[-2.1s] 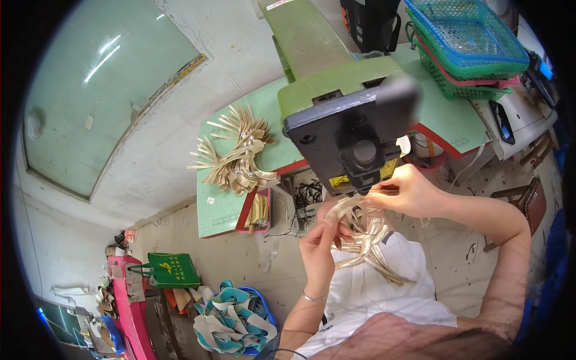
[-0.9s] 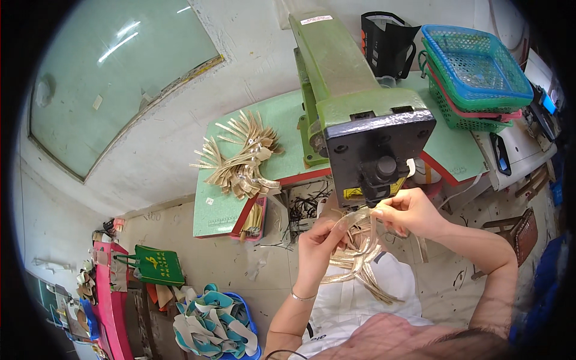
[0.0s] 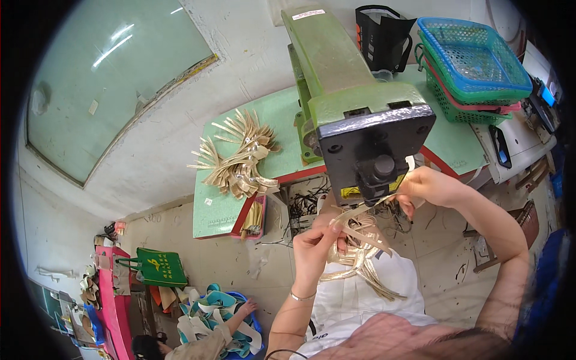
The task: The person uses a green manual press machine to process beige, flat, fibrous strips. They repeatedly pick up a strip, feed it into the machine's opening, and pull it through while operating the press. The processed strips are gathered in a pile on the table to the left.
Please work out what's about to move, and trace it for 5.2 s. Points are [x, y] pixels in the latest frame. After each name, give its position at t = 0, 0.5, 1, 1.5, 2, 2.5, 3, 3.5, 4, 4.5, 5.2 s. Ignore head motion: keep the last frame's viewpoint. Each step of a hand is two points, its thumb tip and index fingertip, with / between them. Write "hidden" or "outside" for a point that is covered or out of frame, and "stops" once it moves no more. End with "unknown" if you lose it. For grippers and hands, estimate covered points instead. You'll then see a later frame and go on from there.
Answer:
beige metallic strip: [360, 210] [349, 215] [344, 217] [365, 212] [274, 216] [246, 157] hidden hidden hidden hidden hidden
beige metallic strip: hidden hidden hidden hidden hidden [331, 284] [368, 224] [370, 214] [336, 215] [342, 215] [342, 214]
left hand: [336, 224]/[343, 233] [307, 240]/[319, 248] [308, 237]/[313, 238] [349, 220]/[350, 226] [258, 232]/[270, 232] [237, 148]/[234, 151] [350, 233]/[356, 240] [347, 218]/[359, 230] [283, 202]/[295, 208] [378, 215]/[386, 210] [363, 218]/[370, 216]
right hand: [396, 187]/[402, 204] [379, 204]/[385, 217] [369, 211]/[380, 218] [382, 210]/[388, 219] [343, 236]/[341, 242] [329, 285]/[330, 279] [387, 225]/[389, 221] [389, 197]/[377, 178] [390, 201]/[381, 181] [373, 213]/[359, 188] [378, 205]/[369, 184]

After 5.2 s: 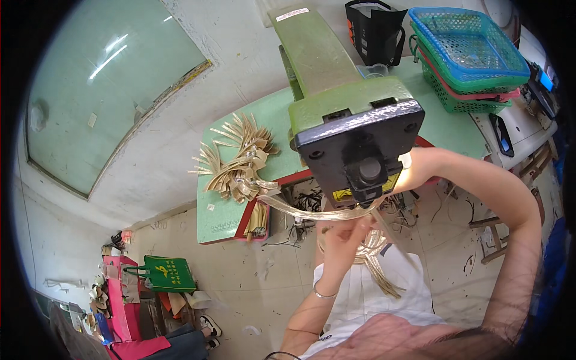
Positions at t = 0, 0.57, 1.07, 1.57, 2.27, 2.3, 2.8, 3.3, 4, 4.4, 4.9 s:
beige metallic strip: [342, 214] [341, 217] [363, 218] [382, 202] [362, 206] [361, 207] [357, 208] [345, 218] [359, 213] [286, 229] [248, 153]
left hand: [364, 217]/[371, 215] [323, 222]/[333, 229] [358, 227]/[360, 220] [358, 214]/[361, 222] [363, 216]/[361, 223] [362, 216]/[360, 224] [333, 227]/[341, 237] [311, 239]/[321, 249] [346, 224]/[345, 228] [270, 232]/[282, 234] [243, 147]/[238, 147]
right hand: [378, 203]/[368, 182] [377, 217]/[373, 204] [386, 227]/[369, 211] [399, 207]/[395, 217] [368, 208]/[363, 189] [374, 209]/[372, 194] [399, 173]/[403, 196] [379, 204]/[392, 215] [376, 214]/[396, 218] [365, 221]/[369, 231] [347, 255]/[348, 247]

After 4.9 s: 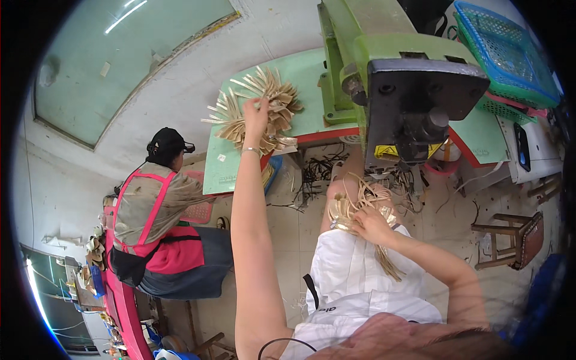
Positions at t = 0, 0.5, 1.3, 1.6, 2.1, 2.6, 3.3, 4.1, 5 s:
beige metallic strip: hidden [343, 227] [357, 225] [359, 223] [391, 209] [398, 182] [355, 183] [363, 186] [409, 177]
left hand: [264, 101]/[258, 100] [334, 223]/[330, 217] [343, 222]/[344, 229] [341, 212]/[349, 230] [375, 217]/[376, 218] [374, 187]/[383, 195] [345, 173]/[356, 176] [345, 190]/[354, 202] [387, 185]/[396, 195]
right hand: [354, 227]/[356, 220] [356, 231]/[359, 224] [368, 229]/[368, 232] [364, 232]/[358, 240] [411, 215]/[412, 210] [413, 172]/[419, 159] [413, 175]/[414, 158] [399, 197]/[389, 174] [426, 181]/[430, 200]

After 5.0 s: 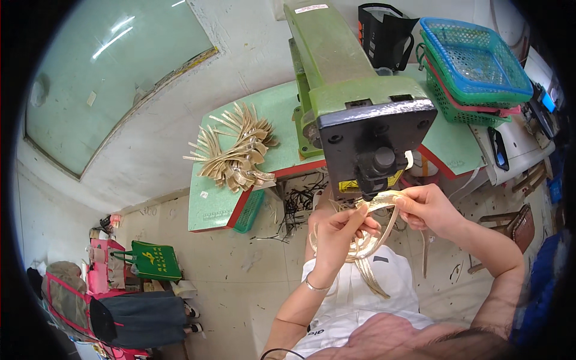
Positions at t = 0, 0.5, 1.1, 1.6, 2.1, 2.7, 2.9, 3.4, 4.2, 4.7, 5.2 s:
beige metallic strip: [382, 199] [345, 208] [361, 205] [357, 208] [374, 198] [352, 207] [348, 208] [339, 213] [330, 214] [249, 145] hidden
left hand: [361, 209]/[371, 218] [328, 224]/[341, 227] [343, 221]/[355, 229] [361, 217]/[350, 218] [357, 213]/[364, 223] [328, 227]/[340, 235] [314, 231]/[329, 239] [308, 230]/[313, 224] [303, 233]/[312, 238] [238, 137]/[235, 141] [317, 229]/[310, 218]
right hand: [398, 201]/[404, 218] [367, 204]/[370, 212] [381, 202]/[380, 205] [371, 204]/[370, 190] [404, 196]/[412, 198] [388, 187]/[400, 198] [383, 195]/[392, 206] [366, 205]/[370, 210] [357, 218]/[360, 230] [349, 248]/[349, 247] [329, 250]/[334, 238]

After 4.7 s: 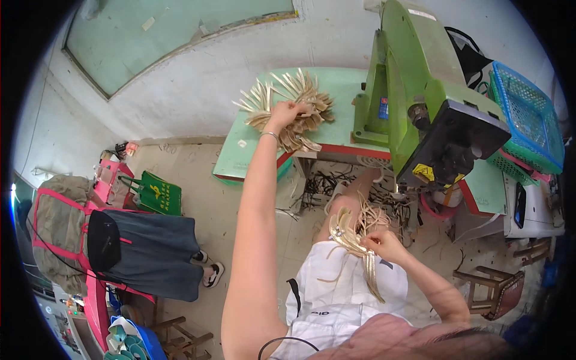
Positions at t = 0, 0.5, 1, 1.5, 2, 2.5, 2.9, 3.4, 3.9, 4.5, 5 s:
beige metallic strip: hidden hidden hidden hidden [335, 244] [396, 227] [413, 204] [378, 195] [375, 196] [380, 201] [394, 224]
bunch of thin beige trimmings: [372, 218] [372, 218] [373, 217] [398, 205] hidden hidden hidden hidden hidden hidden hidden
left hand: [297, 100]/[291, 104] [343, 213]/[340, 200] [344, 224]/[340, 219] [331, 233]/[328, 233] [323, 224]/[325, 227] [384, 229]/[386, 227] [395, 203]/[395, 213] [346, 169]/[347, 179] [420, 218]/[425, 212] [364, 198]/[369, 213] [389, 224]/[391, 219]
right hand: [366, 241]/[365, 242] [344, 238]/[352, 229] [371, 227]/[371, 217] [393, 219]/[394, 210] [347, 247]/[350, 243] [411, 233]/[416, 229] [432, 202]/[431, 185] [426, 205]/[418, 185] [416, 207]/[411, 187] [409, 207]/[407, 193] [409, 240]/[400, 221]

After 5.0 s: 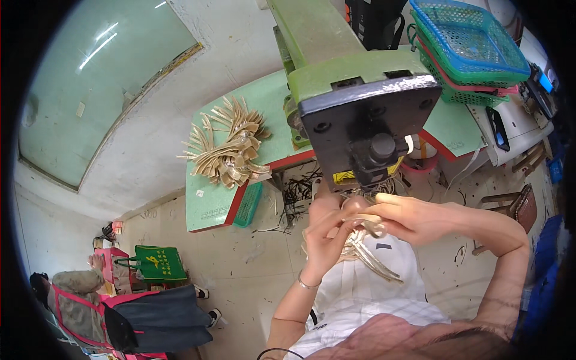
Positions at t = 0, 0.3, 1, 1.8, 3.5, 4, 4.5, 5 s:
beige metallic strip: [362, 218] [375, 190] [347, 199] [345, 200] [348, 198] [338, 207] [287, 189] [360, 200]
left hand: [357, 220]/[357, 213] [360, 202]/[366, 212] [330, 213]/[340, 217] [323, 206]/[334, 210] [333, 208]/[329, 204] [316, 227]/[321, 233] [253, 192]/[256, 191] [345, 217]/[347, 217]
right hand: [383, 229]/[365, 214] [395, 194]/[388, 192] [373, 199]/[369, 198] [366, 195]/[366, 193] [360, 198]/[367, 195] [360, 202]/[361, 214] [358, 226]/[350, 225] [377, 194]/[371, 206]

